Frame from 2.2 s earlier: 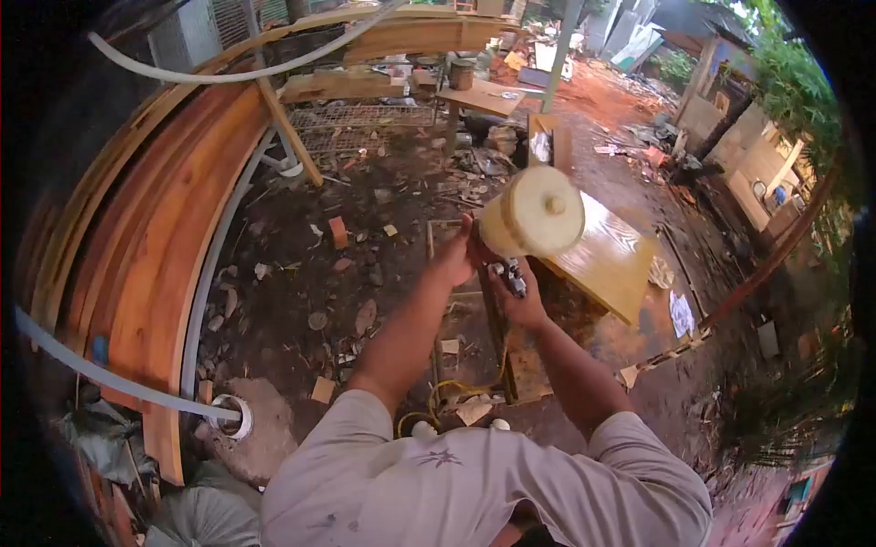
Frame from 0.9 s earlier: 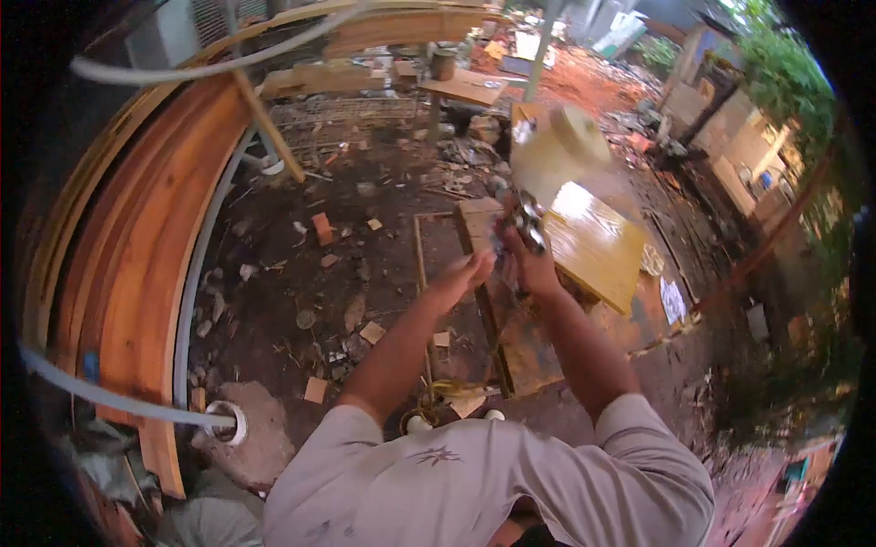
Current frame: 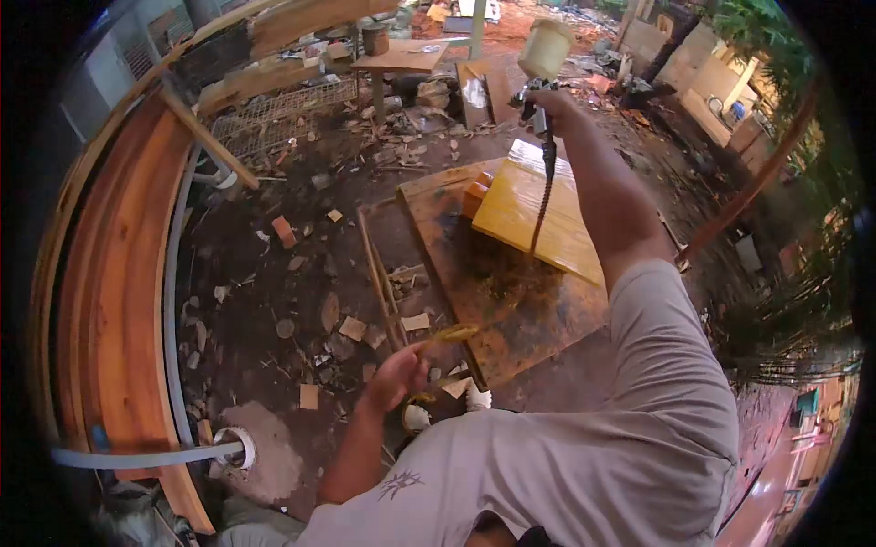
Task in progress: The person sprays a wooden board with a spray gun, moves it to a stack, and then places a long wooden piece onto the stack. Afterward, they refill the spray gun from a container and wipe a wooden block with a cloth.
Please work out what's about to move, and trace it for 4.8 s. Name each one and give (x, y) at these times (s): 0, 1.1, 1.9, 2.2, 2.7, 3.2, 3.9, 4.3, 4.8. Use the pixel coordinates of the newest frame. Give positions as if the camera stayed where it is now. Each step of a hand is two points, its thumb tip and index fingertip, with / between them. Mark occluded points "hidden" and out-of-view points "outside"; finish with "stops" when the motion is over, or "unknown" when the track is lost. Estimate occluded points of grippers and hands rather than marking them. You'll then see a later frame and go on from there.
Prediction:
spray gun with cream cup: (539, 72) (659, 151) (631, 147) (594, 130) (545, 103) (557, 121) (648, 178) (672, 188) (638, 174)
yellow coiled air hose: (458, 332) (545, 339) (527, 356) (502, 351) (465, 342) (443, 371) (501, 410) (545, 427) (518, 429)
left hand: (408, 353)/(428, 344) (491, 342)/(507, 340) (472, 354)/(490, 353) (447, 356)/(467, 350) (407, 353)/(434, 345) (393, 368)/(423, 362) (449, 401)/(476, 396) (488, 413)/(507, 405) (457, 420)/(480, 409)
right hand: (525, 90)/(523, 98) (644, 173)/(645, 181) (624, 169)/(620, 177) (584, 153)/(581, 162) (538, 126)/(530, 129) (545, 146)/(541, 154) (632, 197)/(629, 205) (654, 219)/(654, 223) (624, 199)/(621, 203)

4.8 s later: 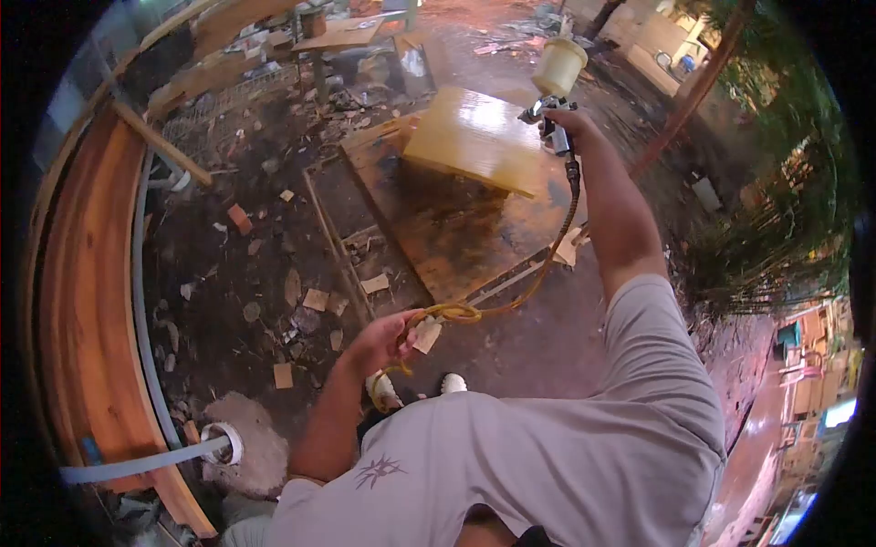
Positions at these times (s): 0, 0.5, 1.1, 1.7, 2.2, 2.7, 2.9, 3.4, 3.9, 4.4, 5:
spray gun with cream cup: (553, 88) (471, 70) (476, 74) (566, 112) (601, 128) (542, 107) (505, 93) (437, 79) (516, 111) (641, 180) (680, 237)
yellow coiled air hose: (458, 312) (371, 300) (349, 308) (420, 339) (470, 364) (431, 359) (403, 349) (347, 333) (400, 362) (488, 411) (491, 389)
left hand: (399, 317)/(426, 314) (309, 307)/(345, 306) (294, 305)/(329, 306) (354, 332)/(390, 332) (409, 359)/(438, 356) (366, 357)/(401, 350) (338, 345)/(374, 339) (297, 327)/(331, 325) (341, 352)/(375, 347) (447, 408)/(460, 393) (473, 379)/(473, 372)
right hand: (542, 110)/(541, 116) (462, 92)/(460, 99) (464, 98)/(464, 103) (550, 136)/(550, 145) (586, 156)/(585, 165) (528, 136)/(526, 143) (495, 123)/(493, 128) (428, 102)/(423, 107) (504, 138)/(501, 145) (613, 217)/(612, 225) (643, 268)/(642, 265)

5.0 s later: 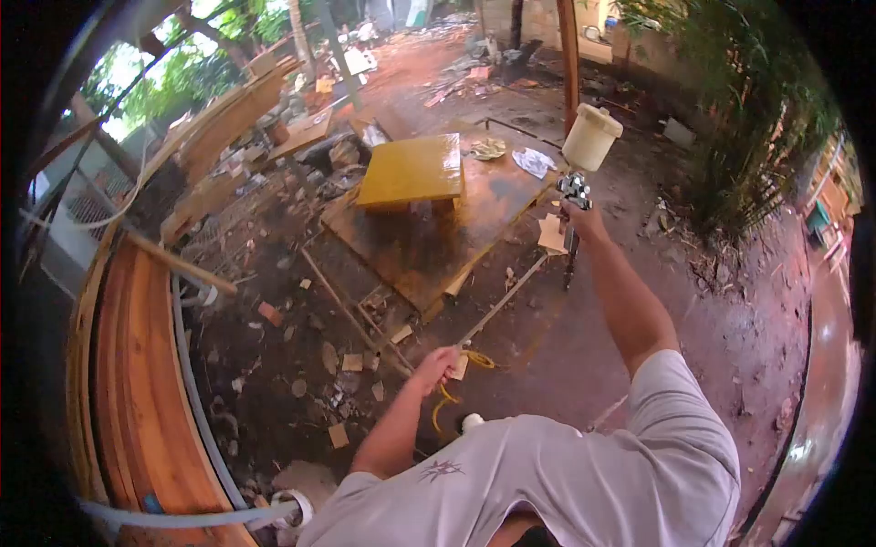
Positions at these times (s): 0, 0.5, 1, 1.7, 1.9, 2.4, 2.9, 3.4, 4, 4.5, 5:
spray gun with cream cup: (582, 159) (608, 147) (590, 116) (552, 109) (540, 122) (560, 128) (554, 142) (547, 149) (552, 146) stops
yellow coiled air hose: (478, 360) (533, 315) (588, 259) (642, 303) (667, 294) (675, 267) (665, 249) (667, 250) (662, 249) stops
left hand: (454, 353)/(458, 351) (509, 308)/(510, 314) (557, 263)/(553, 271) (600, 246)/(593, 254) (624, 255)/(613, 263) (646, 241)/(637, 249) (644, 232)/(636, 240) (641, 227)/(633, 238) (642, 236)/(635, 246) stops
right hand: (563, 202)/(564, 200) (594, 184)/(596, 184) (590, 148)/(591, 148) (563, 137)/(560, 135) (554, 148)/(550, 143) (575, 149)/(570, 145) (568, 157)/(561, 150) (562, 164)/(556, 161) (565, 162)/(559, 152) (568, 163)/(562, 153) (571, 159)/(565, 148)

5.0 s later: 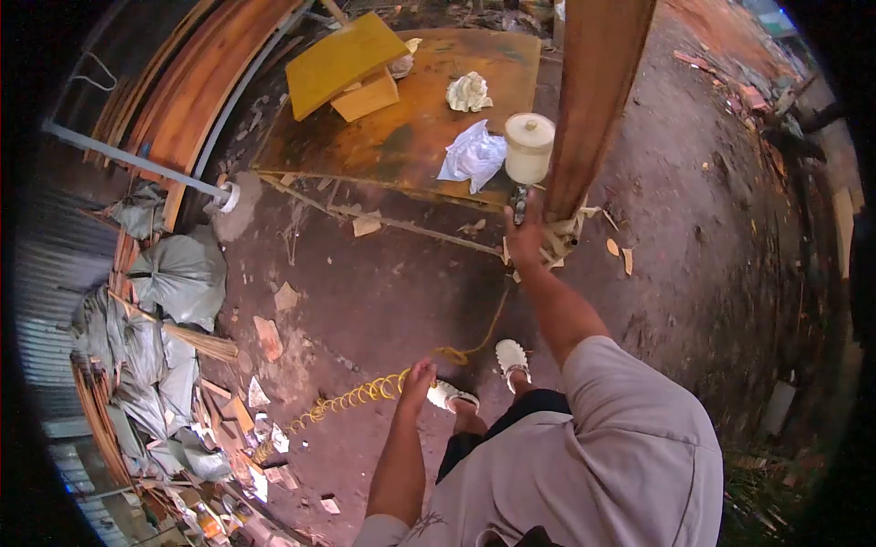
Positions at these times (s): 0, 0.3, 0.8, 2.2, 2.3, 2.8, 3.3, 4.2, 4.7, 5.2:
spray gun with cream cup: (526, 170) (528, 174) (530, 173) (527, 175) (527, 174) (520, 176) (522, 183) (530, 190) (529, 189) (521, 193)
yellow coiled air hose: (381, 388) (379, 387) (378, 390) (386, 371) (383, 371) (404, 350) stops
left hand: (433, 370)/(428, 359) (432, 364)/(427, 356) (423, 369)/(421, 364) (431, 363)/(428, 360) (430, 364)/(426, 360) (531, 158)/(512, 102) (538, 197)/(546, 129) (544, 208)/(547, 143) (546, 214)/(545, 143) (466, 312)/(448, 250)
right hand: (509, 208)/(534, 190) (507, 215)/(534, 192) (508, 215)/(535, 194) (507, 217)/(531, 196) (508, 218)/(531, 196) (509, 219)/(530, 197) (507, 228)/(527, 203) (524, 255)/(545, 226) (547, 339)/(563, 313) (555, 332)/(572, 305)

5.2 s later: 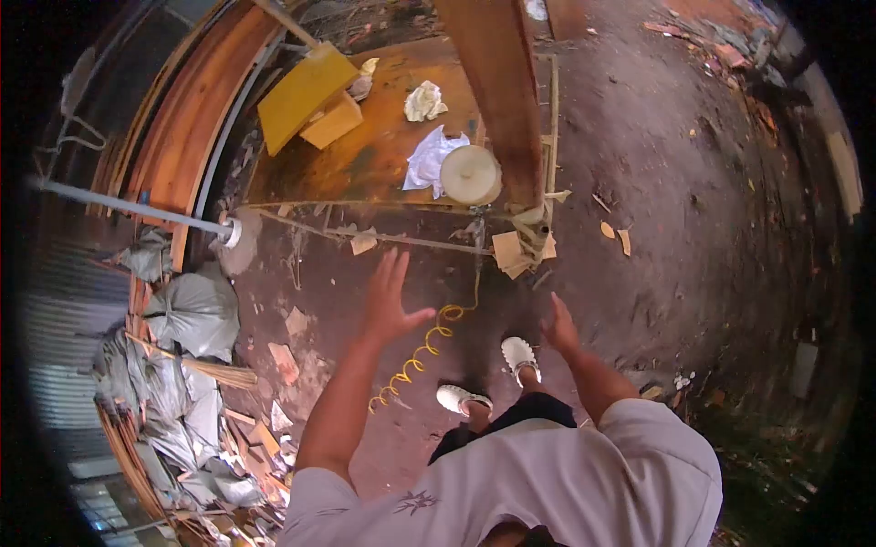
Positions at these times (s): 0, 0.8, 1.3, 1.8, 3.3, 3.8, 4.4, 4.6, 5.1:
square yellow varnished board: (305, 94) (305, 94) (305, 94) (305, 94) (297, 96) (289, 89) (193, 117) (169, 148) (137, 170)
left hand: (431, 311)/(404, 254) (343, 463)/(331, 460) (299, 466)/(298, 463) (255, 432)/(254, 427) (238, 116)/(266, 105) (225, 113)/(255, 99) (152, 169)/(167, 147) (139, 200)/(153, 174) (113, 215)/(122, 193)
right hand: (542, 322)/(556, 293) (420, 342)/(423, 328) (402, 338)/(404, 331) (319, 291)/(338, 292) (381, 66)/(363, 78) (386, 53)/(363, 63) (250, 43)/(239, 63) (209, 73)/(197, 96) (162, 111)/(165, 122)

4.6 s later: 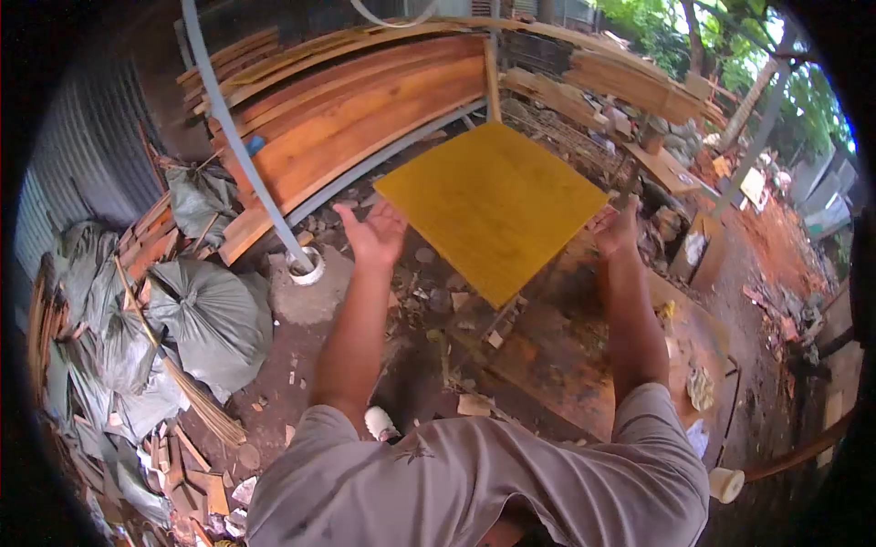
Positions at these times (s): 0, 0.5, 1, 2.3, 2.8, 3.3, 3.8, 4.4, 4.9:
square yellow varnished board: (493, 205) (340, 129) (371, 49) (448, 41) (453, 23) (438, 13) (421, 13) (413, 15) (412, 16)
left hand: (332, 205)/(393, 189) (228, 143)/(269, 128) unknown
right hand: (634, 192)/(596, 196) (469, 105)/(437, 117) (451, 30)/(427, 39) (507, 29)/(491, 33) (476, 22)/(471, 20) (461, 10)/(454, 7) (435, 9)/(429, 7) stops

